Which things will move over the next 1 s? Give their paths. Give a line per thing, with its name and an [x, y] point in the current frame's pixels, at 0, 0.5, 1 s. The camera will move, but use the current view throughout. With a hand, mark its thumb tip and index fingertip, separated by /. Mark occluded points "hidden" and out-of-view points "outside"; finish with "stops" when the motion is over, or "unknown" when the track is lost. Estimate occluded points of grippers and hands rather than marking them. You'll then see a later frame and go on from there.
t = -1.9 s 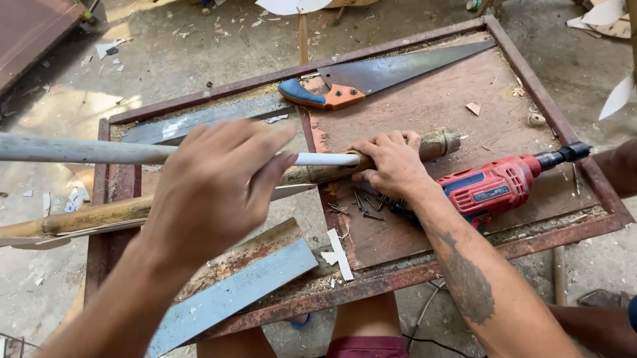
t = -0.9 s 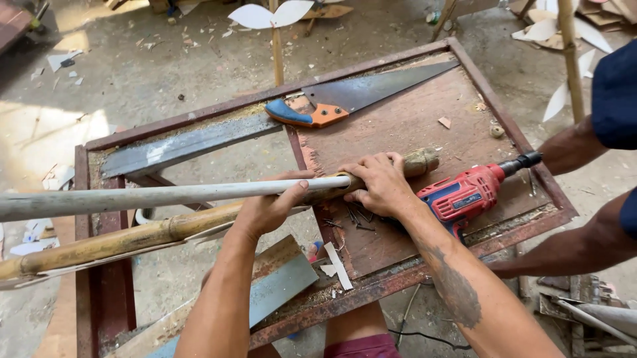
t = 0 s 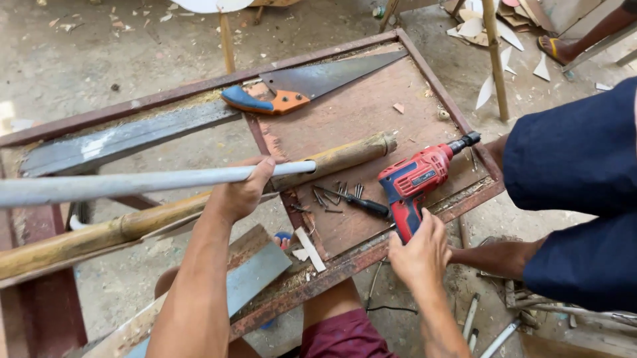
white plastic pipe: [159, 182] [119, 179] [120, 179]
bamboo pole with leaf cutouts: [194, 207] [168, 216] [170, 213]
red and blue electric drill: [416, 176] [429, 173] [554, 187]
right hand: [392, 234]/[427, 210] [412, 227]/[425, 227] [564, 264]/[520, 245]

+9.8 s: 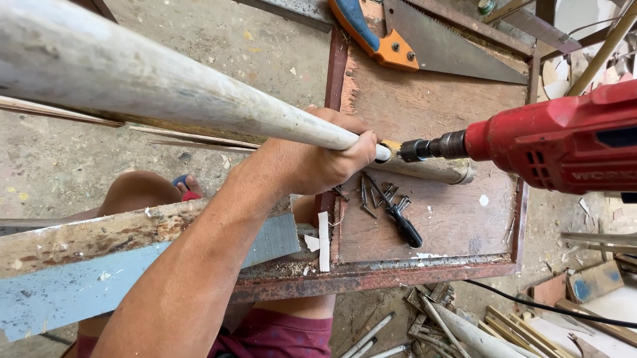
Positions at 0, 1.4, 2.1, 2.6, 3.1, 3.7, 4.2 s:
white plastic pipe: [219, 101] [212, 128] [216, 105] [271, 69] [288, 68] [298, 68] [307, 68]
bamboo pole with leaf cutouts: [214, 131] [400, 157] [410, 160] [234, 120] [229, 118] [222, 117] [217, 117]
red and blue electric drill: hidden [570, 121] [573, 197] [575, 274] [582, 252] [580, 235] [583, 223]
left hand: [371, 140]/[337, 160] [366, 150]/[340, 165] [372, 144]/[342, 169] [375, 134]/[345, 156] [376, 129]/[351, 157] [368, 129]/[340, 143] [369, 130]/[337, 140]

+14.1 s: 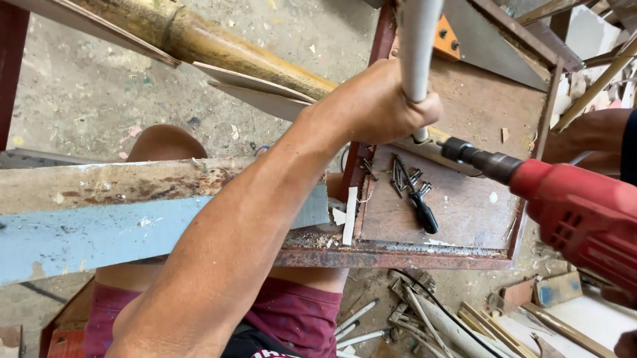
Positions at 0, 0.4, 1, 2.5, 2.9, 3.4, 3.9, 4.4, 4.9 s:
white plastic pipe: [418, 40] [371, 25] [366, 66] [326, 39] [328, 47] [342, 47] [334, 43] [322, 33] [312, 27]
bamboo pole with leaf cutouts: [274, 70] [302, 76] [394, 128] [318, 102] [315, 101] [325, 104] [318, 103] [313, 98] [316, 97]
red and blue electric drill: hidden outside [543, 226] [516, 212] [518, 211] [537, 217] stops
small metal screw: hidden hidden hidden hidden hidden hidden hidden [452, 183] [440, 151]
left hand: [425, 119]/[412, 126] [431, 119]/[414, 134] [421, 106]/[419, 114] [420, 112]/[415, 125] [422, 114]/[415, 128] [420, 117]/[426, 124] [419, 115]/[426, 121] [416, 117]/[421, 123] [419, 122]/[423, 129]

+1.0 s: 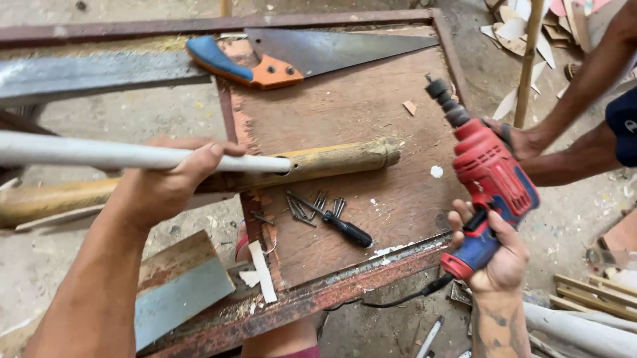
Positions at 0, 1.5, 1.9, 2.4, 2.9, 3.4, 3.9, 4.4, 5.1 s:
white plastic pipe: [129, 156] [78, 159] [88, 161] [91, 158] [81, 159] [73, 156] [58, 158] [39, 154] [29, 143]
bamboo pole with leaf cutouts: [214, 182] [113, 203] [111, 204] [114, 203] [107, 206] [109, 202] [109, 201] [104, 203] [92, 208]
red and blue electric drill: [495, 174] [467, 172] [466, 170] [456, 175] stops
small metal screw: hidden hidden hidden hidden hidden [346, 187] [296, 171] stops
left hand: [221, 152]/[243, 154] [223, 158]/[243, 165] [224, 159]/[245, 168] [223, 163]/[243, 162] [221, 161]/[241, 160] [222, 163]/[243, 163] [225, 167]/[244, 168] [223, 166]/[242, 173] [221, 168]/[239, 183]
right hand: [491, 216]/[469, 205] [463, 203]/[458, 216] [461, 211]/[461, 221] [365, 223]/[366, 215] [339, 207]/[345, 198] [347, 185]/[351, 175] [302, 167]/[305, 167] [299, 172]/[301, 175] [303, 168]/[306, 169]

